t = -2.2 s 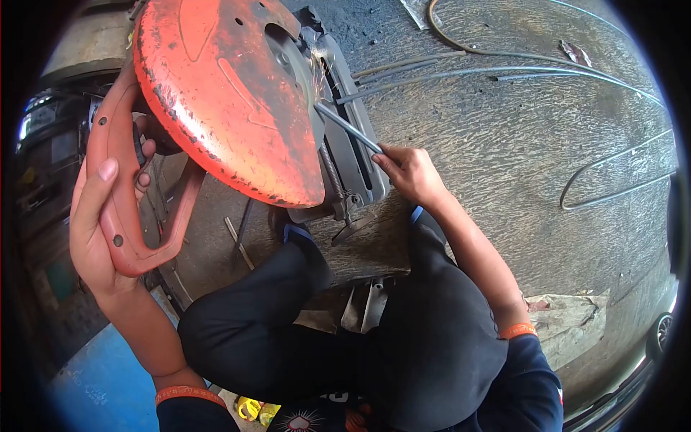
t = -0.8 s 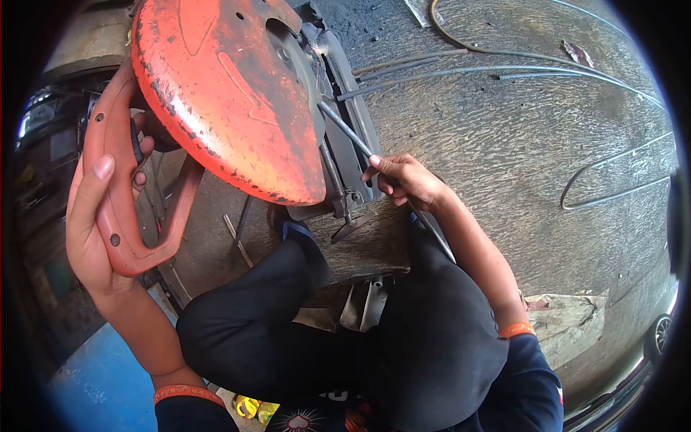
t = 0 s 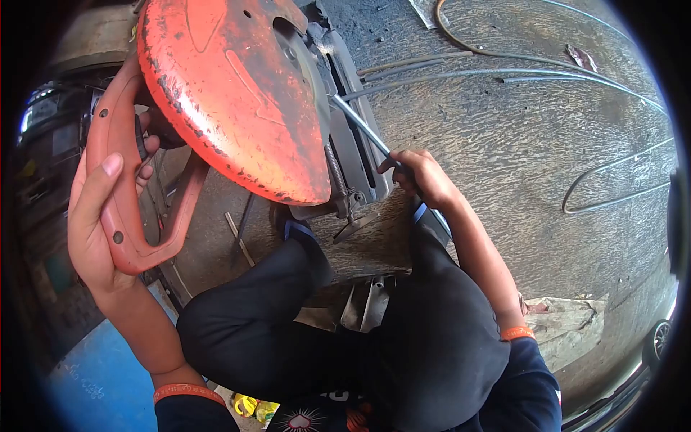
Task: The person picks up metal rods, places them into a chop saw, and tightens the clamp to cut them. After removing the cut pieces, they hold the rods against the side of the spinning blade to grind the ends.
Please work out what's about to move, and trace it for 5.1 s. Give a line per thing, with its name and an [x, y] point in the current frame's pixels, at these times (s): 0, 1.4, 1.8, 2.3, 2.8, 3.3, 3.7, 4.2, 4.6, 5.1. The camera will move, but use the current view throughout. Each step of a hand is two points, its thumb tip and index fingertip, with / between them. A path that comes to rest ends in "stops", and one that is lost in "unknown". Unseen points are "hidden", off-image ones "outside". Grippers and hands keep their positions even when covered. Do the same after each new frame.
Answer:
short steel rod: [399, 168] [455, 65] [457, 72] [450, 107] [405, 166] [400, 168] [400, 171] [397, 169] [395, 179] [408, 171]
right hand: [396, 156]/[384, 173] [408, 77]/[404, 72] [409, 81]/[403, 76] [416, 105]/[421, 112] [396, 163]/[401, 166] [394, 169]/[392, 144] [395, 173]/[387, 147] [391, 165]/[383, 174] [380, 175]/[376, 170] [401, 162]/[393, 172]

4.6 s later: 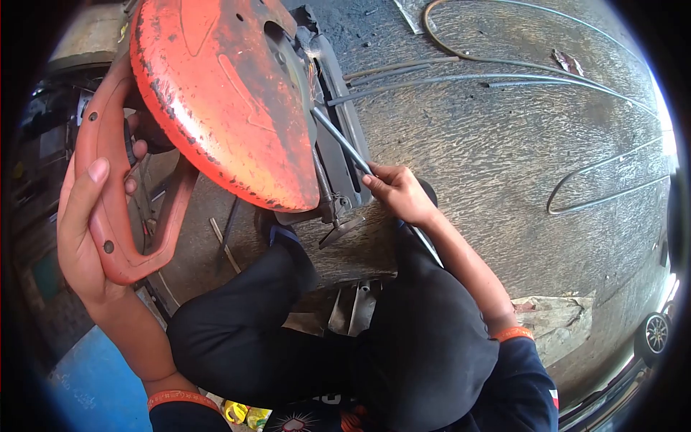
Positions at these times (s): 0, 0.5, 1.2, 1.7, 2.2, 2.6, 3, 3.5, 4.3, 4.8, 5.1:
orange chop saw: [222, 107] [226, 106] [225, 105] [239, 102] [216, 111] [214, 104] [214, 104] [214, 104] [224, 97] stops
short steel rod: [381, 184] [394, 176] [389, 177] [427, 173] hidden [661, 210] [539, 197] [493, 176] [397, 172] [391, 184] [388, 188]
right hand: [366, 180]/[362, 175] [387, 167]/[379, 177] [378, 173]/[379, 170] [402, 158]/[396, 137] unknown

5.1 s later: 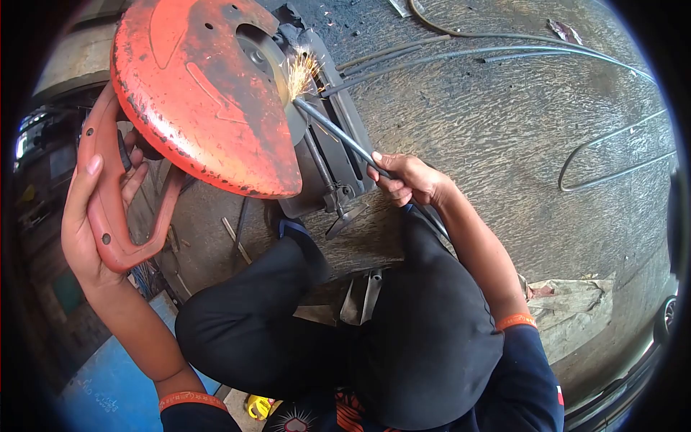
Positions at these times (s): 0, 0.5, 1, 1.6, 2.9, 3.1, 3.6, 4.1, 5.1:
right hand: [376, 153]/[378, 178] [367, 155]/[370, 178] [364, 156]/[369, 179] [370, 159]/[364, 180] [364, 169]/[372, 170] [370, 160]/[366, 174] [367, 166]/[361, 184] [363, 171]/[367, 184] [370, 169]/[362, 184]

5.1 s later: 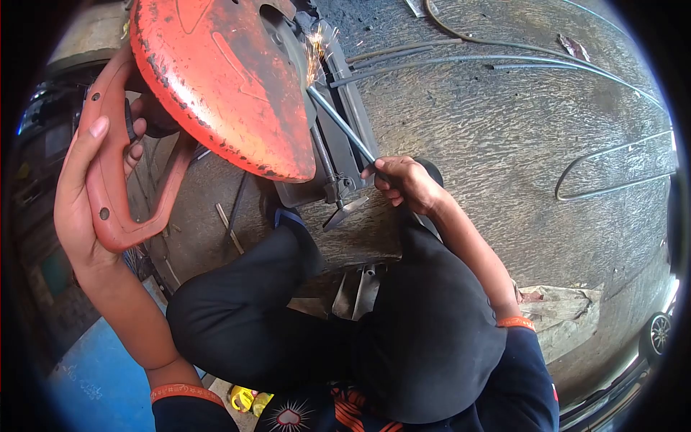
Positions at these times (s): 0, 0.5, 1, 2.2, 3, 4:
short steel rod: [381, 171] [383, 166] [394, 159] [439, 138] [453, 55] [463, 41]
right hand: [378, 162]/[368, 177] [373, 163]/[373, 173] [387, 145]/[372, 161] [401, 121]/[407, 126] [407, 60]/[408, 59] [415, 46]/[417, 43]

